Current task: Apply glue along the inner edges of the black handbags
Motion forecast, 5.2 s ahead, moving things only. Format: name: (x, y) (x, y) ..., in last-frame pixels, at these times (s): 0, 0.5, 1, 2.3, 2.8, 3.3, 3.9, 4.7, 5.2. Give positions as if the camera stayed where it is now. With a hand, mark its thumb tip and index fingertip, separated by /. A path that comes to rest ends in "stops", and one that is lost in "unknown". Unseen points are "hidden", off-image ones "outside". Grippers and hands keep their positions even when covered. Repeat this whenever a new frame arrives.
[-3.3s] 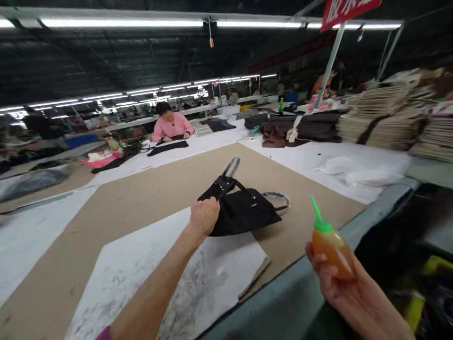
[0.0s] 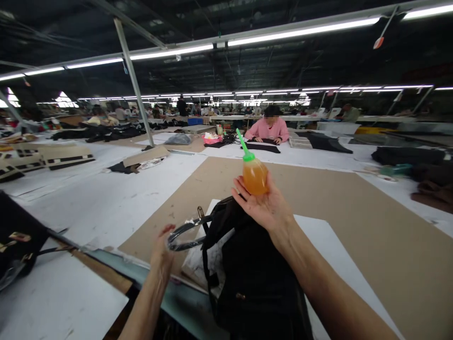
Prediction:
black handbag: (253, 269) (225, 257) (237, 255) (238, 256) (243, 240) (223, 268) (243, 257) (250, 238) (229, 238)
amber glue bottle with green nozzle: (255, 176) (238, 175) (296, 177) (301, 192) (298, 191) (312, 211) (306, 214) (330, 217) (432, 273)
left hand: (174, 224)/(173, 228) (205, 207)/(205, 209) (226, 212)/(225, 212) (150, 292)/(140, 284) (236, 276)/(265, 291) (189, 270)/(177, 265) (254, 230)/(229, 215) unknown
right hand: (266, 173)/(249, 173) (249, 169)/(232, 172) (311, 173)/(288, 171) (316, 179)/(294, 179) (312, 184)/(291, 180) (328, 197)/(303, 187) (322, 203)/(300, 196) (353, 202)/(322, 197) (449, 257)/(411, 243)

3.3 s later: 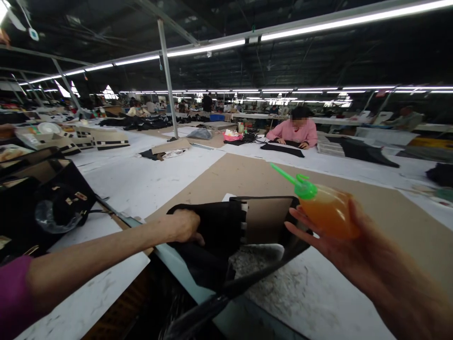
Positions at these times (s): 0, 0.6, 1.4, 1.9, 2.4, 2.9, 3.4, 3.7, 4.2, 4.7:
black handbag: (234, 247) (252, 245) (261, 226) (241, 225) (254, 225) (252, 227) (258, 227) stops
amber glue bottle with green nozzle: (328, 212) (322, 214) (348, 220) outside (435, 285) (428, 266) (423, 261) (418, 257) (415, 258) (393, 271)
left hand: (203, 246)/(192, 240) (265, 225)/(243, 208) unknown
right hand: (347, 199)/(323, 189) (340, 204)/(318, 197) (375, 207)/(342, 201) outside/(443, 262) (448, 291)/(437, 263) (433, 271)/(441, 245) (428, 264)/(436, 244) (422, 264)/(432, 242) (417, 265)/(428, 243) (397, 279)/(403, 256)

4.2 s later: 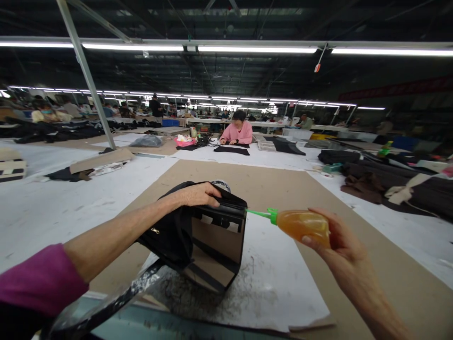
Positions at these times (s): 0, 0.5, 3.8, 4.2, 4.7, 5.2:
black handbag: (198, 236) (199, 235) hidden (179, 287) stops
amber glue bottle with green nozzle: (303, 228) (295, 242) (268, 301) (264, 330) outside outside
right hand: (303, 233)/(309, 213) (296, 249)/(300, 227) (271, 298)/(268, 287) (267, 327)/(262, 307) outside/(257, 336) outside

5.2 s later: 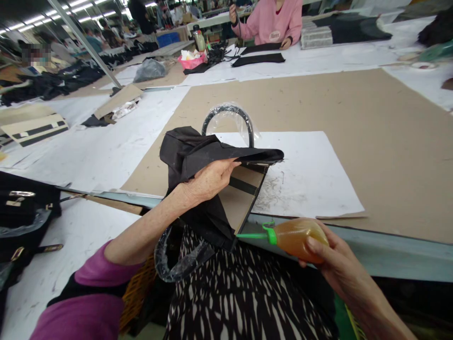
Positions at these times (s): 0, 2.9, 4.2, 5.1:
black handbag: (215, 189) (237, 167) (235, 160) (239, 162)
amber glue bottle with green nozzle: (299, 240) outside (305, 55) (314, 62)
left hand: (235, 164)/(242, 160) (259, 138)/(249, 141) (208, 129)/(192, 119) (206, 128)/(204, 127)
right hand: (306, 237)/(296, 224) outside (330, 33)/(323, 19) (337, 45)/(322, 34)

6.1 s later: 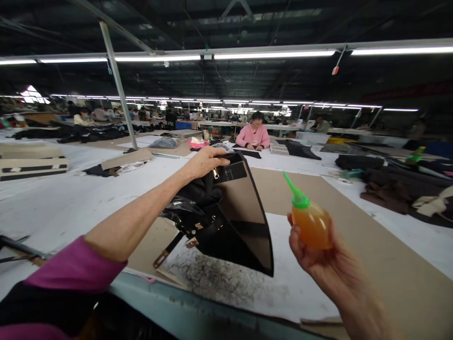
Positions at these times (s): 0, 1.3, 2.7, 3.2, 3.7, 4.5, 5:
black handbag: (223, 212) (202, 247) (202, 250) (201, 248) (203, 243) (200, 223) (195, 232)
amber glue bottle with green nozzle: (311, 225) (306, 227) (294, 263) (286, 290) (280, 304) (272, 252) (269, 253)
left hand: (228, 165)/(228, 167) (238, 208)/(237, 209) (238, 211)/(239, 212) (239, 212)/(239, 212) (238, 211)/(237, 213) (231, 206)/(228, 204) (223, 219)/(227, 217)
right hand: (321, 221)/(308, 210) (305, 233)/(312, 215) (294, 268)/(296, 248) (287, 295)/(289, 273) (281, 310)/(283, 284) (273, 254)/(276, 243) (267, 254)/(271, 243)

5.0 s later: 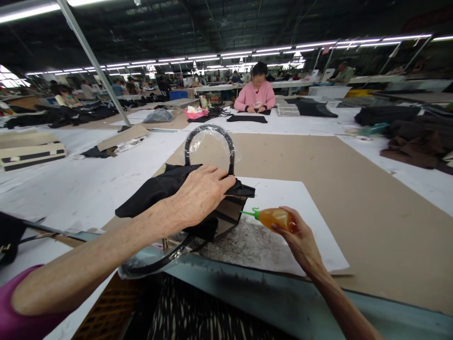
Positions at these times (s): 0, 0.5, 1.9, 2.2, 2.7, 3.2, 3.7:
black handbag: (191, 208) (185, 217) (184, 225) stops
amber glue bottle with green nozzle: (276, 220) (271, 224) (269, 234) (267, 243) (262, 254) (269, 259) (264, 266)
left hand: (223, 191)/(227, 188) (212, 210)/(223, 203) (214, 217)/(223, 208) (214, 218)/(223, 209) (211, 219)/(221, 210) (209, 219)/(221, 208) (207, 219)/(221, 209)
right hand: (274, 222)/(279, 210) (272, 225)/(275, 216) (271, 230)/(270, 225) (269, 238)/(266, 233) (265, 251)/(260, 241) (273, 252)/(265, 245) (269, 260)/(262, 252)

